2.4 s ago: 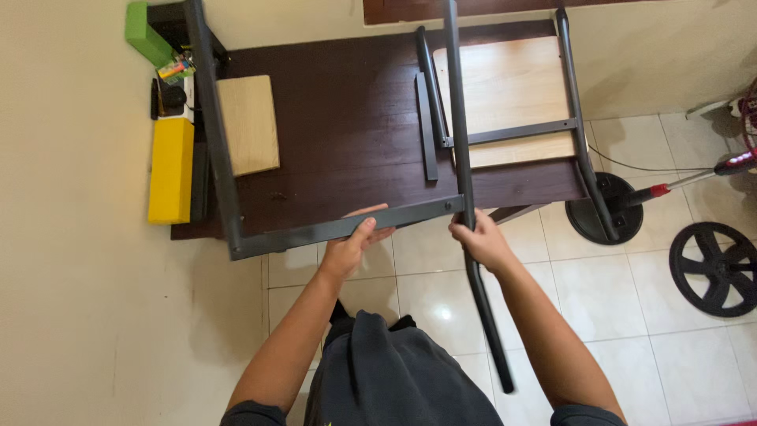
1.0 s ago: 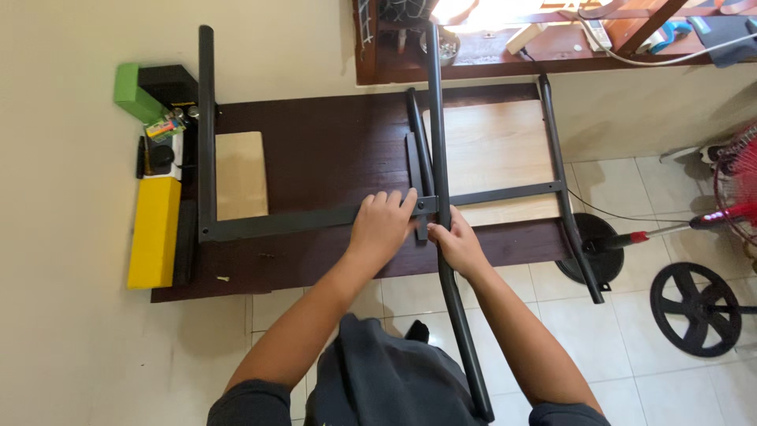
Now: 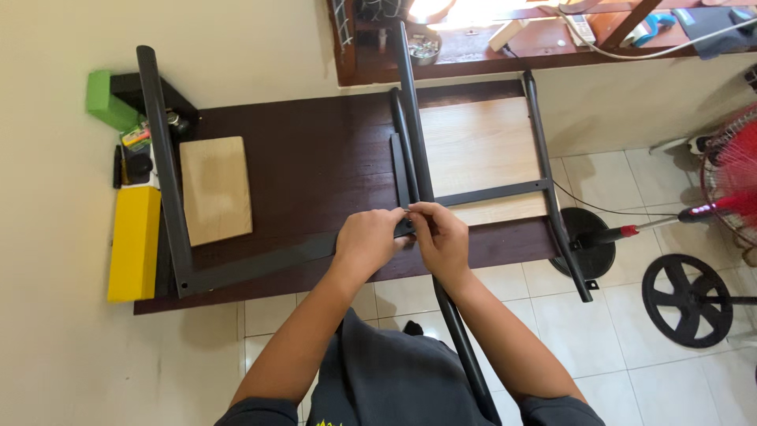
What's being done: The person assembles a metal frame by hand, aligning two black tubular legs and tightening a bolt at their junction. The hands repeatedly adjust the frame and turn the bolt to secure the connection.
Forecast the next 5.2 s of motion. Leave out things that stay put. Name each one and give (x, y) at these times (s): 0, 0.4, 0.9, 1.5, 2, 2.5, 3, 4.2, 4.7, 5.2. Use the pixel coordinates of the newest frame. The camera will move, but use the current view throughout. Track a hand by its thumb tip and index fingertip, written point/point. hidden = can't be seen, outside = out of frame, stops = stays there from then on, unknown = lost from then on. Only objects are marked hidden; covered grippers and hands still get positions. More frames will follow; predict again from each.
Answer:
left hand: (413, 243)/(400, 219) (405, 239)/(388, 226) (401, 238)/(388, 227) (400, 239)/(388, 227) (402, 239)/(390, 228) (404, 241)/(390, 228) (405, 243)/(390, 229) (403, 242)/(390, 229) (400, 238)/(386, 229) (400, 236)/(385, 224)
right hand: (415, 213)/(412, 205) (412, 216)/(411, 213) (408, 218)/(409, 215) (405, 221)/(406, 217) (414, 232)/(404, 215) (412, 232)/(405, 220) (412, 232)/(404, 220) (416, 218)/(403, 216) (412, 218)/(406, 211) (405, 220)/(400, 212)

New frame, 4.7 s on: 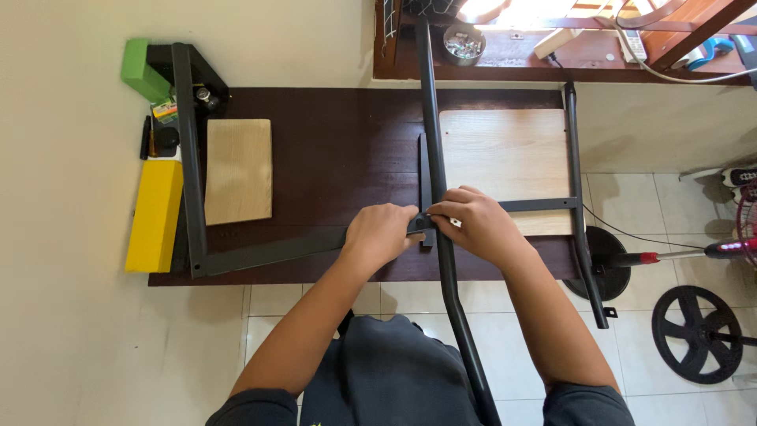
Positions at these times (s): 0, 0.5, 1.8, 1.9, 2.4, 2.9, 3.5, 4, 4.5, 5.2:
right hand: (436, 221)/(431, 213) (428, 223)/(424, 213) (430, 230)/(431, 227) (427, 235)/(425, 219) (429, 231)/(420, 216) (441, 226)/(421, 217) (434, 228)/(423, 217) (433, 227)/(433, 222) (438, 229)/(426, 223) (439, 208)/(437, 197)

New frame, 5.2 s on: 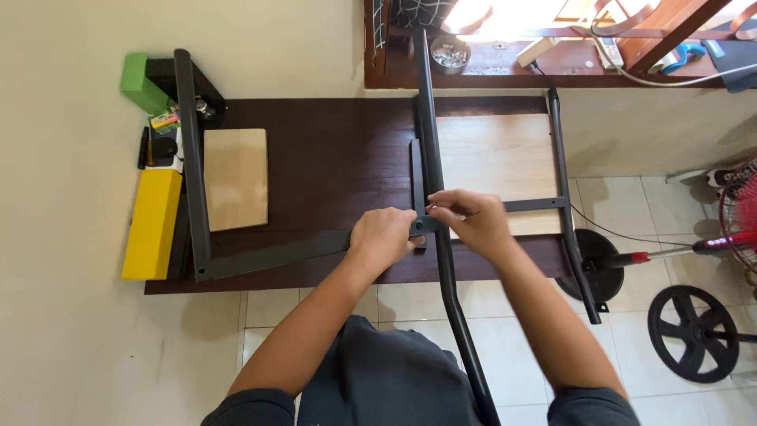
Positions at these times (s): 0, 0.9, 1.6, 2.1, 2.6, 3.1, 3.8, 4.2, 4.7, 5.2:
small silver hex key: (429, 208) (426, 220) (428, 213) (429, 207) (427, 212) (431, 213) (427, 223) (423, 222) (417, 220) (418, 217)
left hand: (420, 242)/(406, 231) (422, 242)/(410, 231) (420, 227)/(416, 224) (419, 227)/(410, 213) (419, 233)/(411, 221) (423, 235)/(413, 225) (426, 242)/(412, 232) (425, 244)/(413, 234) (422, 247)/(405, 233) (416, 244)/(408, 229)
right hand: (434, 209)/(431, 197) (430, 224)/(429, 219) (431, 225)/(431, 224) (428, 226)/(422, 203) (429, 230)/(426, 209) (433, 231)/(425, 214) (447, 221)/(431, 219) (442, 222)/(438, 215) (431, 224)/(418, 216) (437, 224)/(421, 215)

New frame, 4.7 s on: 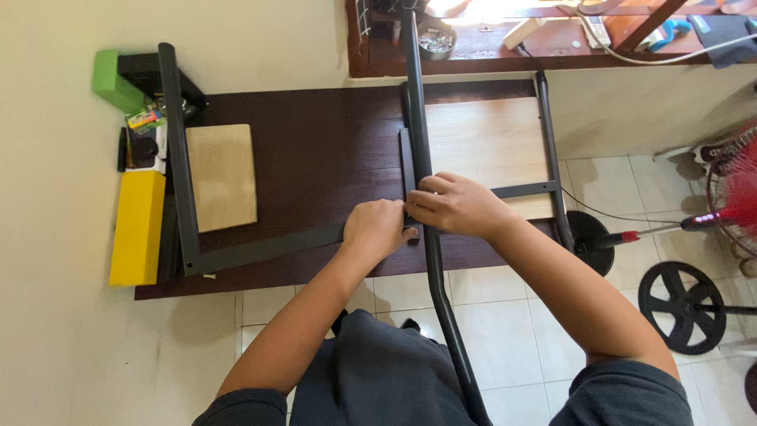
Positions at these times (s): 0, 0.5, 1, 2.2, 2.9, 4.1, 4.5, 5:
small silver hex key: (407, 209) (407, 206) (415, 205) (416, 205) (416, 192) hidden (435, 175) (416, 208)
left hand: (414, 236)/(396, 223) (408, 234)/(400, 219) (419, 233)/(401, 218) (416, 223)/(399, 219) (413, 211)/(402, 209) (414, 232)/(399, 223) (407, 229)/(396, 218) (400, 222)/(389, 209)
right hand: (421, 212)/(407, 205) (427, 212)/(411, 204) (433, 211)/(416, 203) (419, 209)/(420, 206) (427, 213)/(423, 207) (425, 211)/(425, 205) (441, 190)/(432, 170) (423, 213)/(422, 204)

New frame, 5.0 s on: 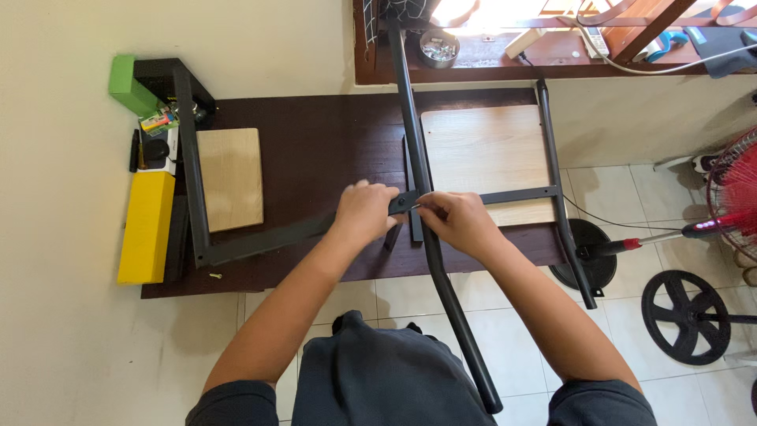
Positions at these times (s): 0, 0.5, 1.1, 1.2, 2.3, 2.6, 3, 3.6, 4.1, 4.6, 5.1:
black metal chair side frame with tubular legs: (312, 227) (316, 225) (333, 245) (333, 244) (332, 245) (331, 248) (327, 243) (321, 235) (319, 237) (324, 236) (316, 235)
left hand: (400, 221)/(389, 209) (420, 217)/(397, 208) (425, 216)/(415, 212) (423, 213)/(414, 214) (417, 207)/(410, 202) (414, 202)/(411, 201) (411, 203)/(409, 204) (424, 225)/(407, 213) (419, 224)/(403, 216) (420, 238)/(403, 230) (416, 233)/(401, 224)
right hand: (422, 212)/(422, 203) (424, 202)/(428, 199) (435, 203)/(442, 208) (434, 207)/(437, 208) (432, 194)/(433, 201) (423, 190)/(431, 198) (424, 212)/(423, 196) (429, 221)/(417, 204) (424, 218)/(414, 207) (429, 213)/(430, 210) (421, 207)/(426, 204)

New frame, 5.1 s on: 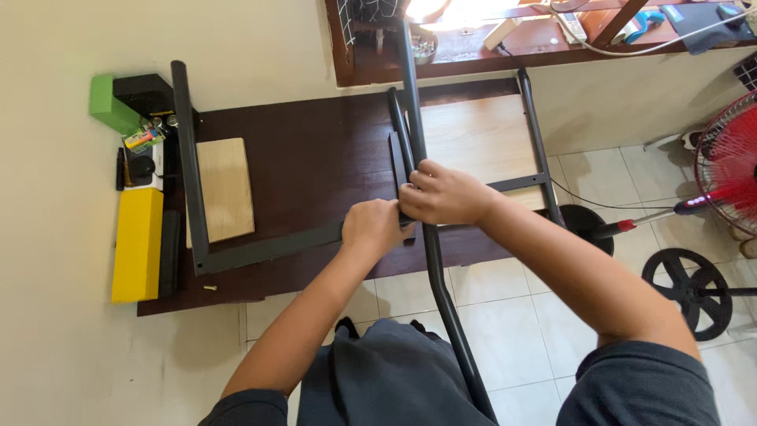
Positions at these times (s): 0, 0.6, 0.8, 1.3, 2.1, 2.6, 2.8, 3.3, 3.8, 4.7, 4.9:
small silver hex key: hidden (402, 198) (403, 202) (397, 190) (387, 193) (389, 191) (393, 187) (417, 192) (418, 205) (408, 202) (408, 204)
left hand: (411, 229)/(396, 221) (395, 219)/(390, 212) (396, 221)/(390, 215) (402, 220)/(393, 208) (402, 219)/(386, 211) (403, 218)/(389, 207) (400, 218)/(391, 202) (406, 221)/(396, 213) (411, 226)/(400, 216) (409, 223)/(397, 211) (406, 222)/(397, 212)
right hand: (415, 203)/(419, 199) (406, 205)/(403, 192) (409, 202)/(405, 196) (398, 201)/(393, 180) (394, 197)/(386, 186) (397, 195)/(392, 187) (397, 187)/(394, 180) (420, 193)/(410, 184) (421, 201)/(423, 196) (407, 207)/(410, 199) (404, 204)/(417, 202)

